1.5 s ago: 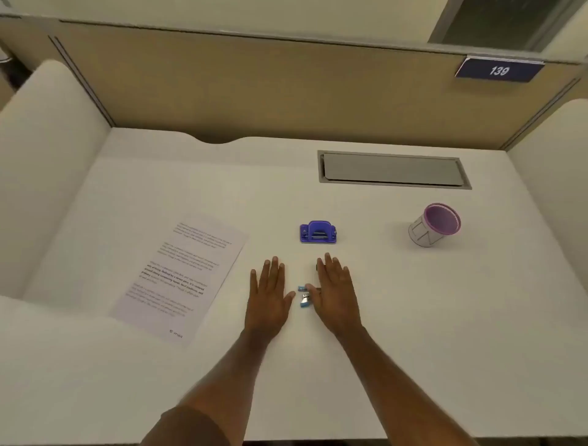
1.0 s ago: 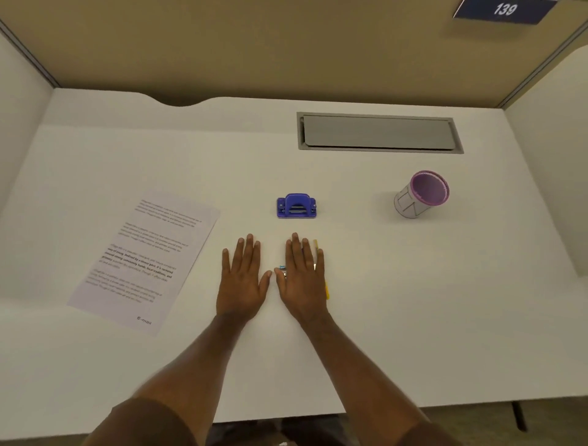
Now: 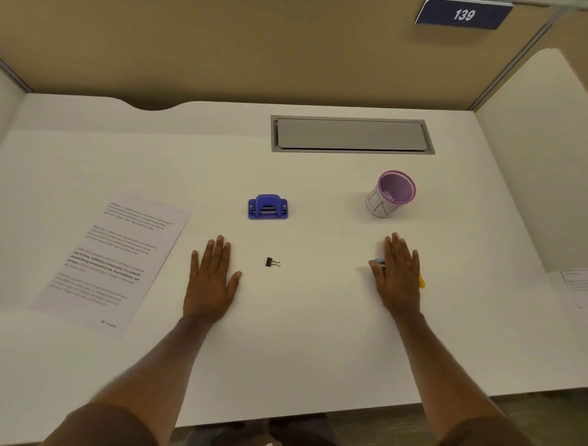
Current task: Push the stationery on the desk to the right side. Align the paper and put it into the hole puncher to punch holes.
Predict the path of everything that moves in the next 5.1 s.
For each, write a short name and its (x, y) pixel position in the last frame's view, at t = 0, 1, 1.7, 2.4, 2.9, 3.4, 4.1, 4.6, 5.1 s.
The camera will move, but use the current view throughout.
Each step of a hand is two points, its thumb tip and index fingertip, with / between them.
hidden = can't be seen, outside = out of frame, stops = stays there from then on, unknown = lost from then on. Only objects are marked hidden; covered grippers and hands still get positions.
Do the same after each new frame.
printed paper sheets: (114, 260) (114, 260) (114, 260) (114, 260) (116, 261) (119, 263) (119, 262) (128, 261) (171, 273)
light blue and silver stapler: (379, 264) (409, 274) stops
yellow pen: (421, 278) (416, 257) stops
left hand: (235, 272)/(224, 245) (234, 273)/(224, 245) (235, 273)/(225, 246) (138, 273)/(124, 239) (111, 266)/(101, 242) (111, 267)/(97, 242) (111, 267)/(97, 243) (86, 257)/(81, 233) (120, 249)/(145, 258)
right hand: (375, 258)/(389, 241) (335, 264)/(350, 251) (360, 264)/(370, 246) (211, 242)/(203, 218) (164, 215)/(169, 198) (152, 193)/(178, 207) (154, 254)/(156, 258) (154, 262)/(153, 262) (210, 264)/(210, 262)

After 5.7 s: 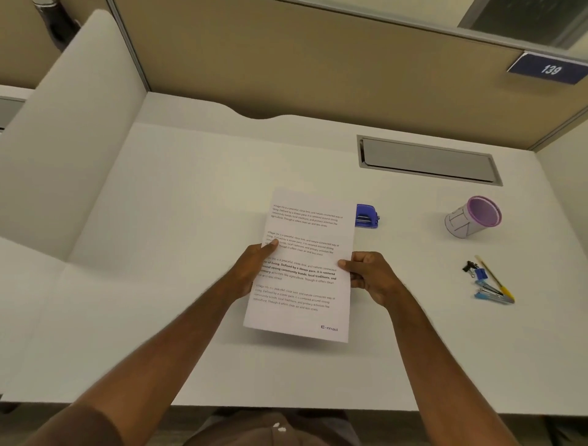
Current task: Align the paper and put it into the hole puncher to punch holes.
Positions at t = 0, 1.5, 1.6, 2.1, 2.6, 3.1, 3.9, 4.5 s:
printed paper sheets: (302, 263) (353, 278) (356, 278) (361, 265) (359, 258) (354, 255) (363, 250) (362, 251)
left hand: (276, 242)/(288, 251) (301, 265)/(307, 268) (305, 264)/(311, 267) (310, 246)/(311, 253) (307, 237)/(307, 247) (304, 233)/(302, 244) (312, 226)/(315, 233) (343, 209)/(339, 200)
right hand: (339, 263)/(334, 261) (418, 277)/(413, 277) (419, 274)/(413, 275) (415, 264)/(413, 264) (411, 259)/(411, 259) (406, 255)/(406, 256) (416, 248)/(414, 253) (384, 248)/(399, 225)

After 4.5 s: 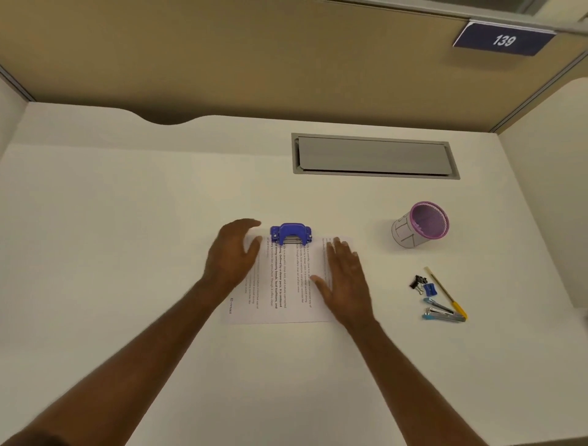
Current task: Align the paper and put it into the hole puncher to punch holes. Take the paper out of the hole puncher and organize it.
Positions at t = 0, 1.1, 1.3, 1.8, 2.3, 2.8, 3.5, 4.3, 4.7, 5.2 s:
printed paper sheets: (289, 280) (288, 280) (288, 279) (289, 281) (290, 280) (290, 280) (291, 280) (292, 280) (291, 281) (297, 306)
left hand: (258, 237)/(257, 223) (324, 208)/(311, 182) (323, 209)/(310, 182) (327, 210)/(312, 181) (307, 237)/(290, 203) (252, 290)/(246, 263) (247, 330)/(243, 297) (248, 329)/(243, 296) (251, 316)/(244, 288) (233, 287)/(237, 280)
right hand: (315, 273)/(333, 244) (307, 278)/(326, 247) (306, 278)/(326, 247) (307, 278)/(326, 247) (309, 278)/(328, 248) (314, 275)/(326, 245) (359, 271)/(355, 286) (352, 279)/(347, 285) (339, 312)/(341, 310) (346, 338)/(351, 332)

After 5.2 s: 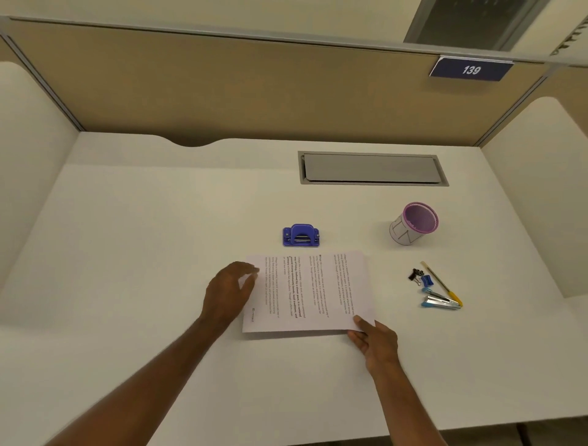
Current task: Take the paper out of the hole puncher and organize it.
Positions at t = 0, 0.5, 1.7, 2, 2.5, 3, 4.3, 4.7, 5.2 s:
printed paper sheets: (308, 292) (312, 288) (329, 254) (328, 256) (329, 255) (329, 250) (315, 238) (280, 257) (237, 288)
left hand: (252, 275)/(255, 270) (302, 246)/(302, 229) (297, 260)/(293, 244) (293, 255)/(294, 246) (292, 251)/(294, 240) (292, 249)/(294, 239) (276, 232)/(279, 229) (241, 240)/(249, 250) (197, 277)/(199, 290)
right hand: (353, 321)/(356, 316) (375, 290)/(376, 286) (374, 245)/(376, 238) (368, 250)/(370, 244) (363, 253)/(365, 247) (361, 252)/(365, 242) (350, 247)/(349, 241) (314, 278)/(313, 280) (272, 302)/(274, 309)

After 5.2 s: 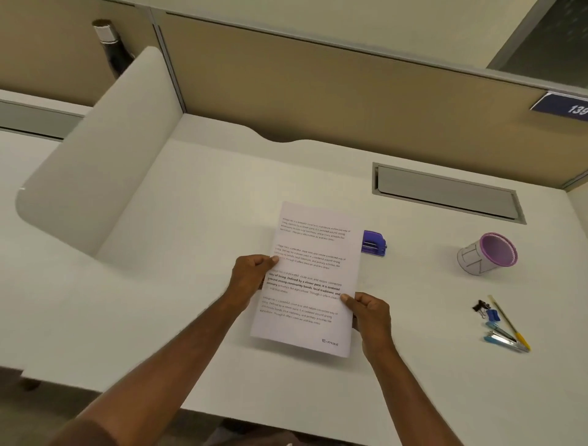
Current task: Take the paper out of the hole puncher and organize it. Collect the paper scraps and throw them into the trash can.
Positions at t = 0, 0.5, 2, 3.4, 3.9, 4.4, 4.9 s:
printed paper sheets: (310, 278) (260, 278) (253, 270) stops
left hand: (277, 259)/(277, 271) (225, 267)/(224, 274) (206, 255)/(205, 268) (328, 296)/(334, 303) (344, 291)/(334, 265) stops
right hand: (342, 298)/(342, 305) (286, 292)/(287, 297) (298, 282)/(296, 295) (393, 341)/(383, 338) (388, 302)/(382, 294) (365, 287)/(360, 272) (407, 267)/(397, 262)

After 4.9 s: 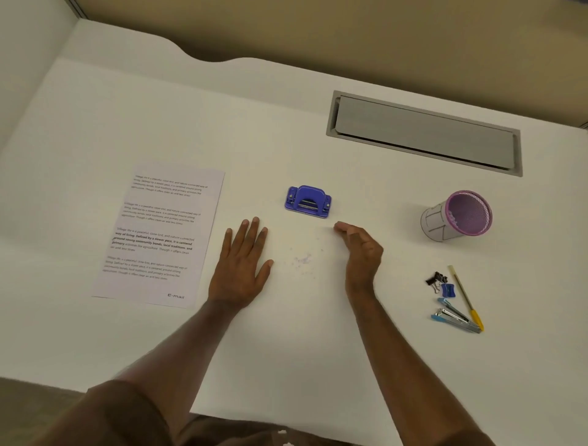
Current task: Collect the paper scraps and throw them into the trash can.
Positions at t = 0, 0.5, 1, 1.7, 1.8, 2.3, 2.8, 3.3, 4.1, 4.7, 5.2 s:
tiny paper scraps: (302, 262) (298, 261) (292, 262) (296, 255) (297, 254) (300, 249) (301, 247) (299, 244) (309, 228) (452, 200) (457, 219)
left hand: (267, 259)/(261, 228) (263, 257)/(262, 229) (258, 257)/(261, 229) (254, 263)/(261, 229) stops
right hand: (349, 234)/(338, 227) (303, 242)/(287, 250) (302, 254)/(290, 265) (286, 258)/(275, 275) (294, 257)/(283, 271) (323, 264)/(324, 281) (317, 243)/(315, 253) (309, 255)/(302, 251) (314, 241)/(309, 229) (454, 202)/(478, 204) (485, 208)/(488, 203)

